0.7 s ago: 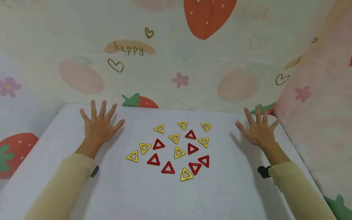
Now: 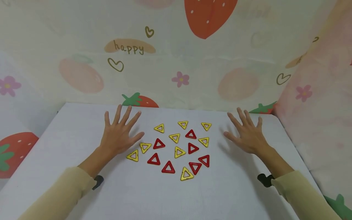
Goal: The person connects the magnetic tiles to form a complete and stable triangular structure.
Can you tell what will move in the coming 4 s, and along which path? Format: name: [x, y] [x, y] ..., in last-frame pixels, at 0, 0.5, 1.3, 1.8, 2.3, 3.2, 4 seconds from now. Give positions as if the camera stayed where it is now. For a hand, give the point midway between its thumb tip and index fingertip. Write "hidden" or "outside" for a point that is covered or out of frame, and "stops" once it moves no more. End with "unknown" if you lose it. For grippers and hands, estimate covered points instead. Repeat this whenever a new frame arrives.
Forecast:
red triangular magnetic tile: [195, 167] [195, 167] [195, 167] [195, 167] [195, 167] [195, 174] [195, 175]
left hand: [141, 123] [158, 136] [178, 159] [181, 168] [184, 170] [184, 173] [184, 175]
right hand: [221, 122] [209, 139] [201, 156] [196, 161] [193, 161] [192, 168] [193, 171]

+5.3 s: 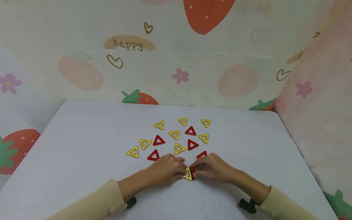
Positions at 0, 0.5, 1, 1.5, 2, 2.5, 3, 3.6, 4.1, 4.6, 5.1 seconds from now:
red triangular magnetic tile: [169, 165] [169, 165] [168, 165] [171, 165] [175, 166] [180, 170] [180, 169] [181, 169] [181, 168] [182, 169] [184, 171]
left hand: [183, 171] [176, 160] [168, 160] [169, 160] [174, 161] [180, 163] [181, 164] [181, 164] [182, 163] [181, 160] [183, 162]

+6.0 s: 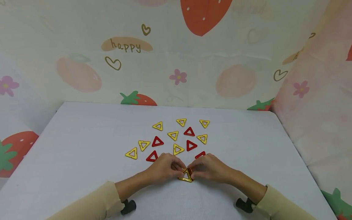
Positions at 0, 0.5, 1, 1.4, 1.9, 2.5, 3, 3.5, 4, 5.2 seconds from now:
red triangular magnetic tile: [152, 157] [152, 157] [152, 157] [152, 157] [152, 157] [152, 157] [152, 157] [152, 157] [152, 157] [158, 161]
left hand: [183, 168] [183, 168] [181, 169] [181, 167] [180, 165] [184, 166] [184, 165] [181, 163] [158, 148] [158, 155]

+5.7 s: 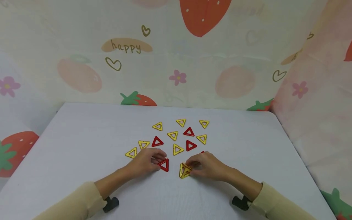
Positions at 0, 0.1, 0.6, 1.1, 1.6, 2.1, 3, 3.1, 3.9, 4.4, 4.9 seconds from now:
red triangular magnetic tile: [164, 165] [166, 166] [172, 169] [176, 170] [175, 170] [176, 170] [178, 170] [179, 170] [181, 170] [181, 171] [180, 174]
left hand: [164, 158] [166, 159] [170, 161] [174, 162] [174, 163] [174, 162] [178, 159] [179, 159] [181, 160] [181, 161] [180, 164]

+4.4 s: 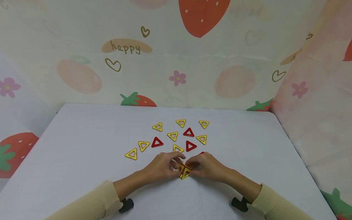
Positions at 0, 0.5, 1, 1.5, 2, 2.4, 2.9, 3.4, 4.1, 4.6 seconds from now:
yellow triangular magnetic tile: [184, 172] [184, 174] [183, 179] [182, 184] stops
red triangular magnetic tile: [186, 172] [187, 175] [186, 179] [185, 185] stops
red triangular magnetic tile: [187, 167] [186, 169] [185, 172] [184, 178] stops
red triangular magnetic tile: [181, 171] [180, 174] [179, 179] [179, 184] stops
left hand: [181, 162] [180, 165] [178, 169] [178, 174] [176, 172] [173, 156] [174, 146] [174, 145] [177, 146] [178, 147]
right hand: [184, 166] [184, 168] [184, 172] [183, 177] [183, 176] [188, 163] [191, 146] [189, 145] [187, 146] [186, 148]

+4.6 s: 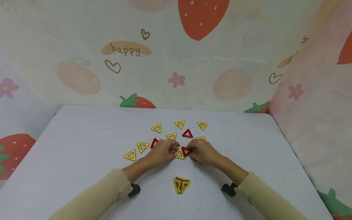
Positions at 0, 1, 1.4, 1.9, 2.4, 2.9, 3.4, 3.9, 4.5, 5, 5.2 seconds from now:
left hand: [176, 148] [176, 149] [176, 149] [176, 149] [176, 149] [176, 149] [176, 149] [175, 149] [156, 133] [157, 136] [157, 137]

